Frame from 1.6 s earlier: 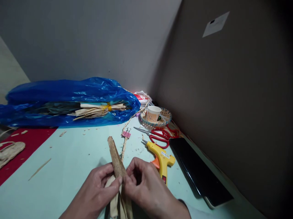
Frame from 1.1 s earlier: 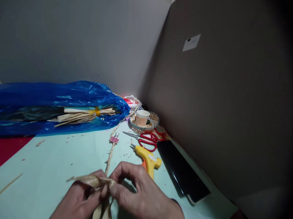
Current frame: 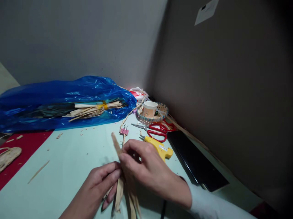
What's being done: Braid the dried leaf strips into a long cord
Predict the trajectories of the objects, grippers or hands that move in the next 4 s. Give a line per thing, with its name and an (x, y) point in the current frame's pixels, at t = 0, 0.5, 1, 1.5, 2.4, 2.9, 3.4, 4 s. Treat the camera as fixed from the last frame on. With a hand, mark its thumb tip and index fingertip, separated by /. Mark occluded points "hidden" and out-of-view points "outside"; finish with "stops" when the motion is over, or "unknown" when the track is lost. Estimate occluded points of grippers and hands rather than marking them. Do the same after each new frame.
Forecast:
braided dried leaf cord with loose strip ends: (123, 164) (123, 160) (122, 163) (121, 165) (120, 170) (121, 168) (121, 164) (118, 163)
left hand: (127, 171)/(128, 178) (120, 164)/(122, 157) (120, 163)/(121, 163) (124, 163)/(122, 172) (123, 169)/(119, 172) (123, 168)/(122, 172) (122, 167)/(122, 166) (123, 166)/(123, 172)
right hand: (124, 156)/(126, 161) (132, 180)/(137, 186) (132, 184)/(138, 192) (131, 185)/(136, 193) (129, 173)/(132, 186) (135, 169)/(135, 181) (114, 179)/(116, 178) (120, 179)/(124, 171)

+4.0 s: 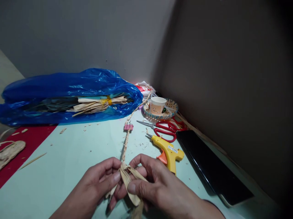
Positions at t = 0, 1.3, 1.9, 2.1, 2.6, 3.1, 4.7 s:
left hand: (128, 169)/(128, 175) (130, 167)/(129, 175) (132, 167)/(128, 176) (129, 166)/(129, 173) (127, 163)/(121, 178) (127, 164)/(127, 172) (127, 171)/(120, 191)
right hand: (125, 186)/(129, 176) (128, 189)/(129, 170) (129, 191)/(132, 169) (130, 185)/(131, 172) (130, 187)/(133, 178) (128, 185)/(134, 176) (131, 179)/(138, 192)

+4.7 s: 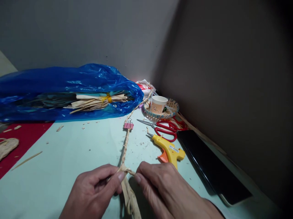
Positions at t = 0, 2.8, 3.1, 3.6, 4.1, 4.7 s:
braided dried leaf cord with loose strip ends: (123, 166) (128, 164) (127, 162) (128, 163) (127, 165) (126, 165)
right hand: (133, 179)/(140, 193) (128, 171)/(131, 197) (129, 173)/(129, 195) (132, 175)/(128, 167) (139, 181)/(141, 189) (142, 169)/(142, 174)

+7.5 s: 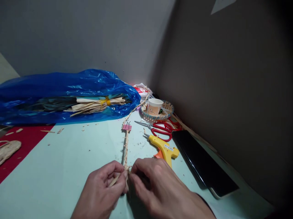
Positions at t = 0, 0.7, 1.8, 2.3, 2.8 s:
right hand: (133, 175)/(137, 187) (124, 189)/(120, 195) (129, 176)/(128, 182) (125, 179)/(125, 191) (128, 178)/(120, 184)

